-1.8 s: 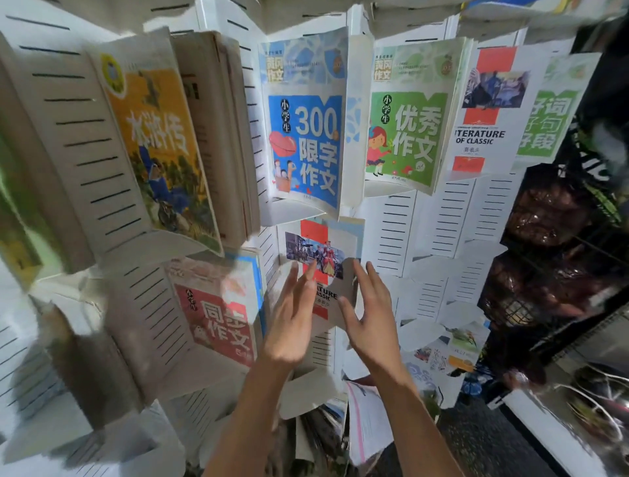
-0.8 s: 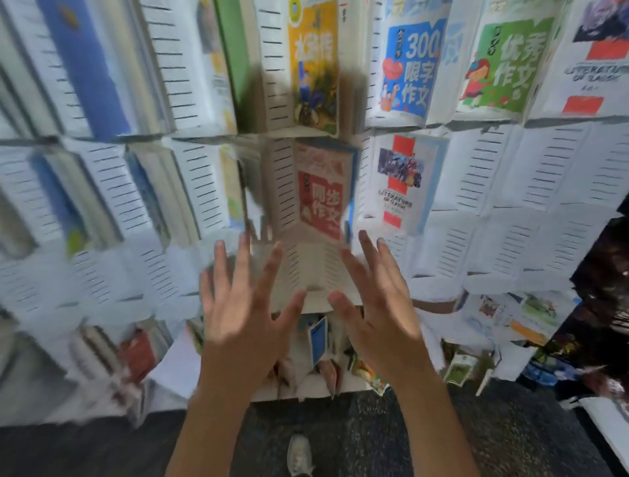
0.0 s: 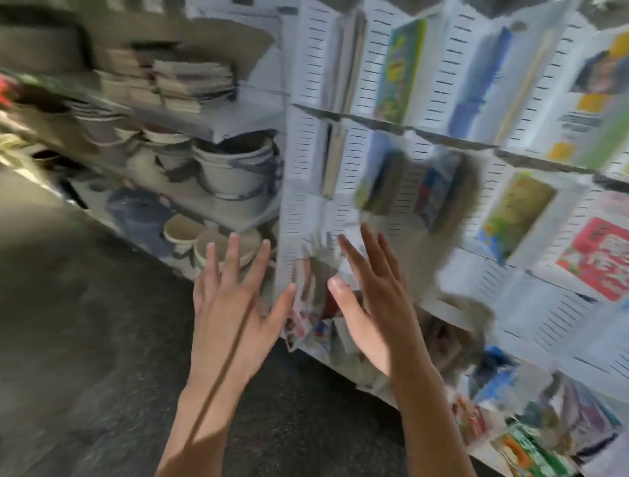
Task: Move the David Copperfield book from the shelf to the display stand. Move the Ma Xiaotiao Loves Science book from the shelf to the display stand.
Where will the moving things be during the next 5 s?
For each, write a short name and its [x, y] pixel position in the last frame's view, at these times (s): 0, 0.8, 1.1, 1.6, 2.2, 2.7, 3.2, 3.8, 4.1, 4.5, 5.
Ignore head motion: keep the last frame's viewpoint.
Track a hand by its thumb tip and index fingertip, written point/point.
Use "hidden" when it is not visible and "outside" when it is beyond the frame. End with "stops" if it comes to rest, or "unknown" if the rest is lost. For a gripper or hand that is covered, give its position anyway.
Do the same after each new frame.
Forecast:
Ma Xiaotiao Loves Science cartoon book: [116, 77] [116, 77] [116, 77] [116, 77] [116, 77] [116, 77] [116, 77] [117, 65] [121, 67] [106, 68] [101, 70]
left hand: [292, 282]/[266, 241] outside outside [9, 126]/outside outside/[0, 86] [35, 79]/[43, 77] [70, 72]/[76, 68] [103, 65]/[111, 65] [110, 69]/[117, 70] [96, 72]/[100, 68] [88, 72]/[83, 60]
right hand: [331, 279]/[339, 230] [22, 215]/[55, 193] [22, 149]/[48, 141] [31, 117]/[51, 113] [12, 93]/[36, 88] [50, 76]/[68, 72] [87, 75]/[101, 69] [108, 70]/[123, 71] [105, 66]/[126, 75] [90, 70]/[106, 74] [97, 77]/[112, 73]

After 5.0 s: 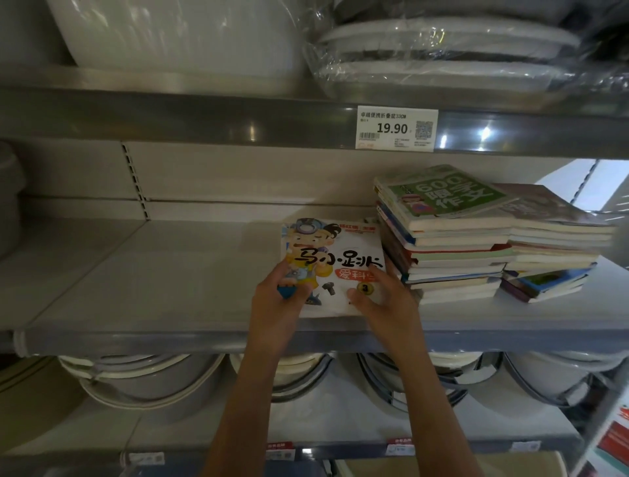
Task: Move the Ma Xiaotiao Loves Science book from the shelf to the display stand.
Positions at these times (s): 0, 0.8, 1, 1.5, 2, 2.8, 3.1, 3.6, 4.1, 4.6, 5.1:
Ma Xiaotiao Loves Science cartoon book: [332, 267] [310, 323] [323, 345] outside hidden hidden hidden hidden hidden hidden outside
left hand: [307, 285]/[308, 261] [278, 381]/[257, 326] [292, 391]/[245, 328] outside unknown
right hand: [348, 291]/[366, 266] [328, 374]/[356, 327] [347, 401]/[379, 353] outside unknown

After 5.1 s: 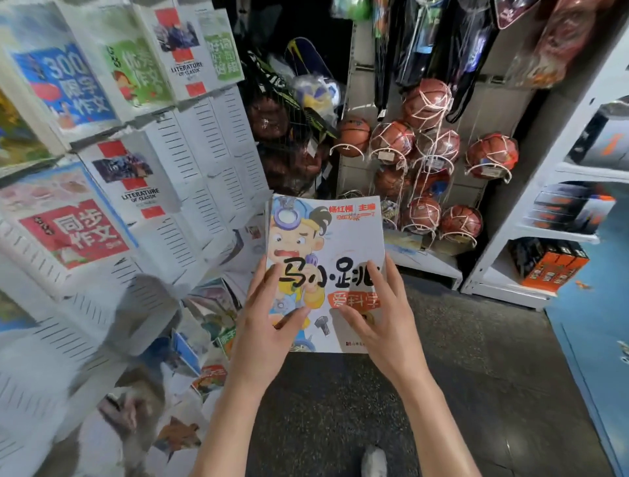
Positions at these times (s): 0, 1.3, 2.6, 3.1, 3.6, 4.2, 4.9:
Ma Xiaotiao Loves Science cartoon book: [325, 273] [238, 136] [195, 148] [192, 143] [190, 145] stops
left hand: [305, 308]/[281, 260] [234, 159]/[212, 137] [197, 152]/[177, 144] [191, 142]/[178, 138] [191, 140]/[179, 142] [185, 143]/[178, 142] [186, 138]/[174, 136]
right hand: [337, 306]/[363, 252] [251, 147]/[254, 117] [210, 153]/[207, 141] [207, 151]/[206, 139] [206, 156]/[204, 139] [203, 161]/[203, 147] [203, 155]/[202, 135]

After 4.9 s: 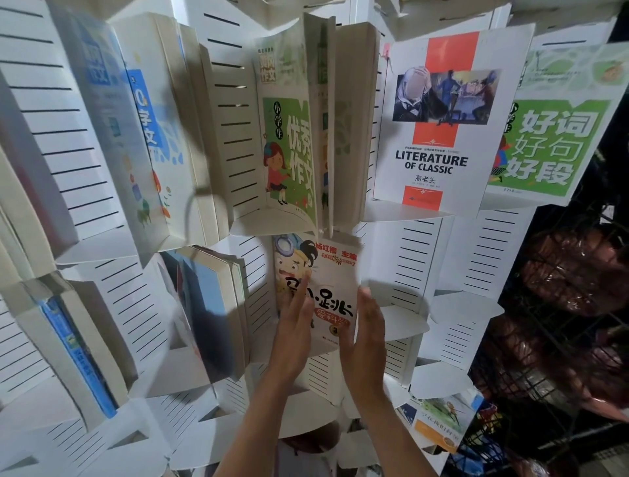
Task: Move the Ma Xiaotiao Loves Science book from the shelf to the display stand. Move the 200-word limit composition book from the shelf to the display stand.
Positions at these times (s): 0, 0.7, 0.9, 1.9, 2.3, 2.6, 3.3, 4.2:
left hand: [310, 293]/[307, 270] [306, 307]/[306, 278] [304, 320]/[298, 285] outside unknown
right hand: [339, 317]/[360, 286] [336, 324]/[356, 286] [341, 319]/[360, 286] outside unknown

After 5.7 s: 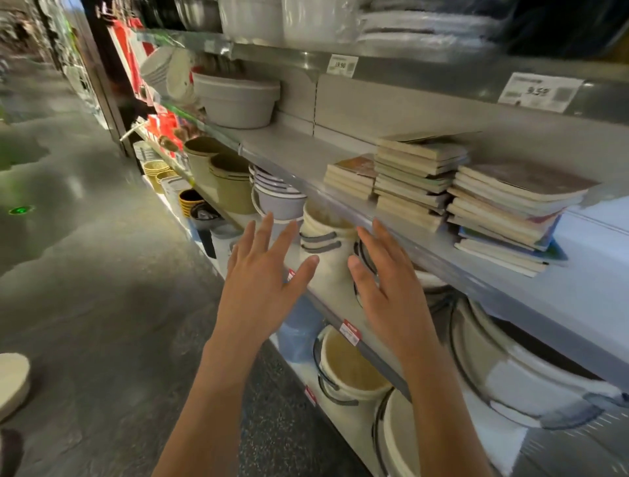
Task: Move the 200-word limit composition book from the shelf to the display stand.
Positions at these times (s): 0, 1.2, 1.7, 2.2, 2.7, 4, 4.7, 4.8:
red 200-word composition book: [356, 170] [356, 170] [356, 170] [358, 160] [351, 160] [347, 149] [320, 155] [320, 157]
left hand: [314, 257]/[295, 217] [323, 160]/[328, 153] [339, 169]/[345, 156] [337, 163]/[345, 163] [332, 159]/[338, 159] [331, 142]/[334, 140] [304, 152]/[304, 149] [305, 154]/[307, 149]
right hand: [355, 257]/[357, 226] [343, 177]/[361, 168] [349, 181]/[371, 177] [345, 177]/[368, 174] [343, 169]/[365, 171] [342, 149]/[360, 154] [308, 155]/[331, 166] [311, 158]/[335, 166]

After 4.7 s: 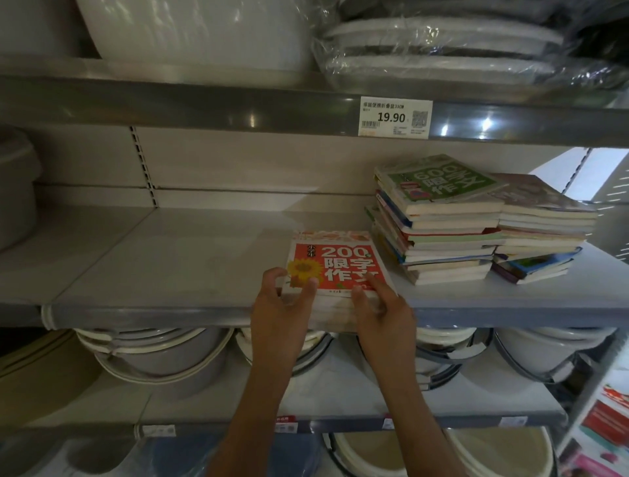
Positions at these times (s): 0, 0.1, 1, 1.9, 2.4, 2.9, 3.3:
red 200-word composition book: [334, 266] [333, 267] [391, 303] outside hidden hidden hidden
left hand: [311, 275]/[293, 267] [314, 277]/[295, 264] [369, 355]/[339, 307] unknown
right hand: [355, 285]/[362, 273] [353, 286]/[369, 271] [425, 369]/[439, 322] unknown

